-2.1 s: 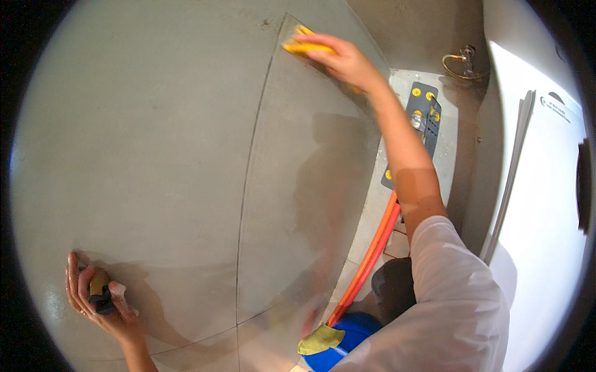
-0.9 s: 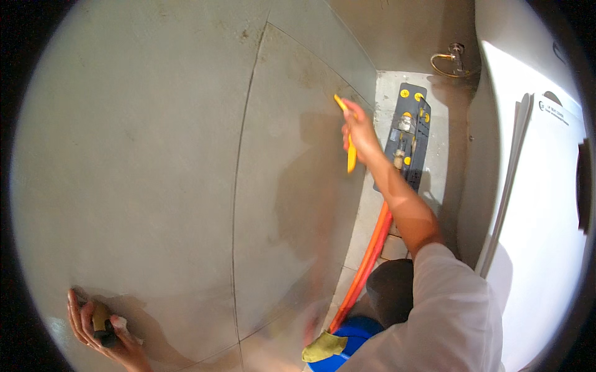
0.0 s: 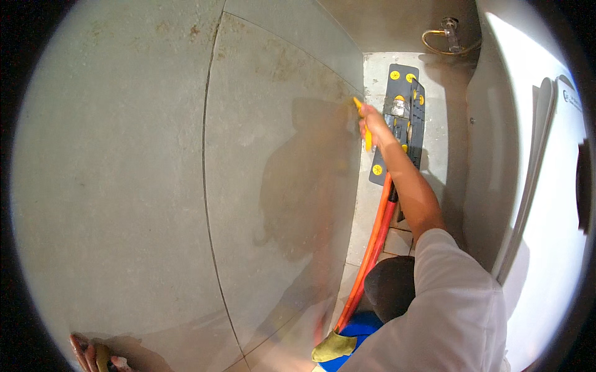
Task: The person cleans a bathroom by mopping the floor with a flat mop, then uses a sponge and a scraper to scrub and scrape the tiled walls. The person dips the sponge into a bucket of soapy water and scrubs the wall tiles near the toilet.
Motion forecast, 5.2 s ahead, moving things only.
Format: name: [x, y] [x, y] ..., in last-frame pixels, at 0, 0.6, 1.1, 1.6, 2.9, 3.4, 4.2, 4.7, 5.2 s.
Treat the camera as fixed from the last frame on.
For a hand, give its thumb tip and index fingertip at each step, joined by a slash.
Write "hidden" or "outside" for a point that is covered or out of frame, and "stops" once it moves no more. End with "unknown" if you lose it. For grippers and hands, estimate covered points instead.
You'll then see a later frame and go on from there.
yellow scraper: [364, 122] [368, 114] [371, 117] [368, 123] [368, 146] [358, 150] [365, 112] [355, 131] [349, 132]
right hand: [363, 109]/[359, 109] [366, 101]/[361, 102] [368, 102]/[363, 105] [370, 109]/[364, 112] [363, 123]/[360, 129] [352, 128]/[350, 127] [355, 97]/[354, 101] [346, 105]/[346, 107] [345, 109]/[346, 105]

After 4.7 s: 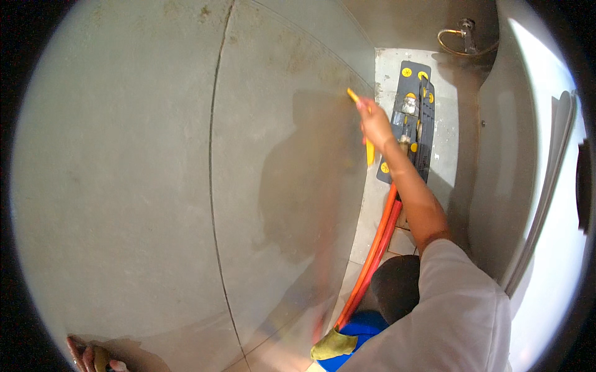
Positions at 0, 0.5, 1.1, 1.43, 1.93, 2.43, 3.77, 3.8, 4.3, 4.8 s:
yellow scraper: [365, 125] [359, 125] [362, 92] [351, 92] [342, 83] [333, 91] [254, 25] [256, 9] [242, 83] [251, 33]
small translucent white blade cover: [118, 365] [118, 365] [119, 366] [120, 364] [120, 367] [122, 365] [133, 359] [132, 357] stops
left hand: [121, 367]/[101, 352] [121, 365]/[96, 352] [121, 364]/[90, 345] [122, 364]/[93, 345] [126, 368]/[95, 350] [117, 360]/[90, 345] [115, 346]/[94, 338] stops
right hand: [357, 98]/[356, 100] [356, 102]/[356, 97] [352, 91]/[348, 73] [347, 95]/[342, 77] [341, 88]/[336, 69] [336, 101]/[329, 79] outside outside [214, 35]/[215, 24] [216, 14]/[217, 9]

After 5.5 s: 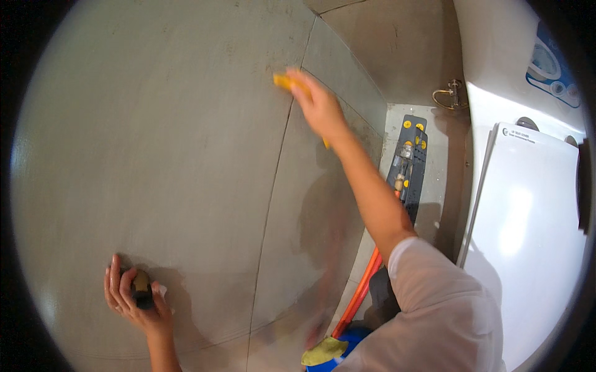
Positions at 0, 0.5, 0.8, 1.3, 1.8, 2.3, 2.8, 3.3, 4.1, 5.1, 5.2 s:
yellow scraper: [302, 99] [406, 83] [414, 66] [397, 39] [401, 50] [389, 30] [390, 28] [402, 58] [349, 173] [374, 168] [378, 166]
left hand: [154, 281]/[131, 272] [153, 286]/[127, 278] [153, 287]/[127, 278] [153, 288]/[127, 278] [152, 283]/[128, 275] [153, 284]/[128, 276] [152, 285]/[128, 277] [153, 285]/[127, 277] [142, 287]/[120, 274] [145, 283]/[122, 270] [142, 281]/[121, 271]
right hand: [301, 96]/[299, 80] [402, 88]/[399, 79] [410, 69]/[407, 66] [398, 50]/[395, 48] [396, 44]/[393, 43] [390, 31]/[389, 29] [393, 37]/[389, 37] [398, 49]/[393, 50] [349, 155]/[353, 140] [377, 150]/[376, 151] [382, 153]/[379, 156]

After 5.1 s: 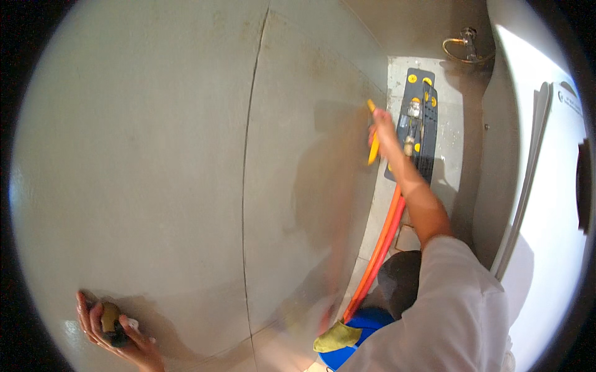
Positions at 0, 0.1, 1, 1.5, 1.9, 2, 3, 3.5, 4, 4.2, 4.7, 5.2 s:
yellow scraper: [375, 132] [379, 129] [355, 339] hidden hidden hidden hidden hidden hidden hidden hidden hidden
green scouring sponge: hidden hidden hidden hidden [353, 347] [358, 350] [361, 174] [248, 52] [304, 76] [369, 100] [375, 90] [371, 92]
small translucent white blade cover: [132, 325] [133, 327] [314, 356] hidden hidden hidden hidden hidden hidden hidden hidden hidden
left hand: [119, 316]/[96, 304] [117, 313]/[96, 306] [320, 362]/[322, 354] [375, 314]/[369, 309] [359, 348]/[355, 346] [357, 352]/[351, 350] [150, 323]/[108, 318] [131, 314]/[95, 300] [125, 316]/[91, 302] [121, 314]/[88, 299] [122, 317]/[93, 300] [124, 317]/[95, 300]
right hand: [376, 111]/[375, 113] [382, 114]/[379, 118] [350, 347]/[345, 335] [356, 344]/[350, 343] [351, 356]/[340, 343] [339, 357]/[347, 346] [357, 163]/[357, 167] [250, 73]/[247, 49] [301, 99]/[300, 80] [362, 105]/[359, 104] [366, 91]/[366, 88] [364, 94]/[366, 89]

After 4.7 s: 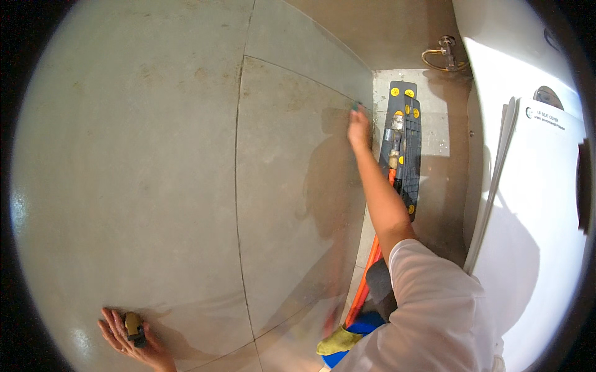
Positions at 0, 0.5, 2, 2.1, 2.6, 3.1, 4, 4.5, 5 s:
green scouring sponge: [358, 110] [356, 112] [321, 122] [307, 131] [234, 105] [187, 58] [111, 22] [123, 31] [160, 18]
left hand: [143, 324]/[119, 312] [145, 325]/[120, 313] [146, 326]/[122, 316] [146, 328]/[122, 317] [147, 324]/[119, 313] [154, 324]/[121, 313] stops
right hand: [349, 112]/[350, 108] [349, 114]/[351, 108] [326, 134]/[325, 123] [317, 145]/[315, 130] [244, 123]/[241, 97] [203, 80]/[186, 61] [113, 37]/[110, 24] [133, 48]/[131, 29] [169, 31]/[167, 15]

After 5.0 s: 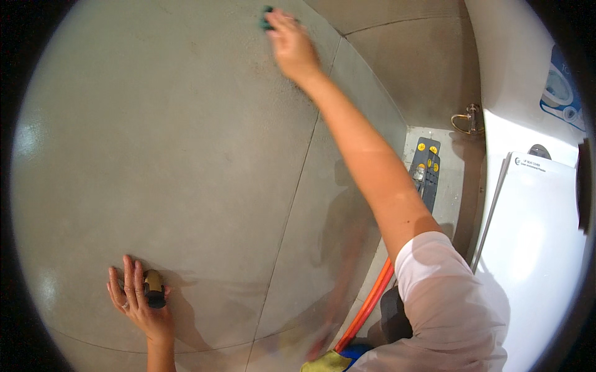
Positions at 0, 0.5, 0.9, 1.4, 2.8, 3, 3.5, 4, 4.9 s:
green scouring sponge: [271, 19] [300, 35] [328, 118] [374, 154] [398, 158] [343, 139] [311, 145] [320, 160] [333, 77]
left hand: [168, 286]/[135, 264] [167, 286]/[134, 263] [158, 287]/[127, 265] [154, 289]/[126, 263] [159, 287]/[129, 267] [164, 290]/[129, 268] [163, 289]/[135, 272] [148, 291]/[123, 266] [153, 285]/[123, 260]
right hand: [275, 33]/[276, 19] [305, 47]/[307, 34] [331, 140]/[333, 123] [371, 165]/[374, 154] [393, 157]/[396, 153] [343, 155]/[346, 137] [321, 161]/[320, 142] [327, 168]/[326, 149] [330, 100]/[330, 81]

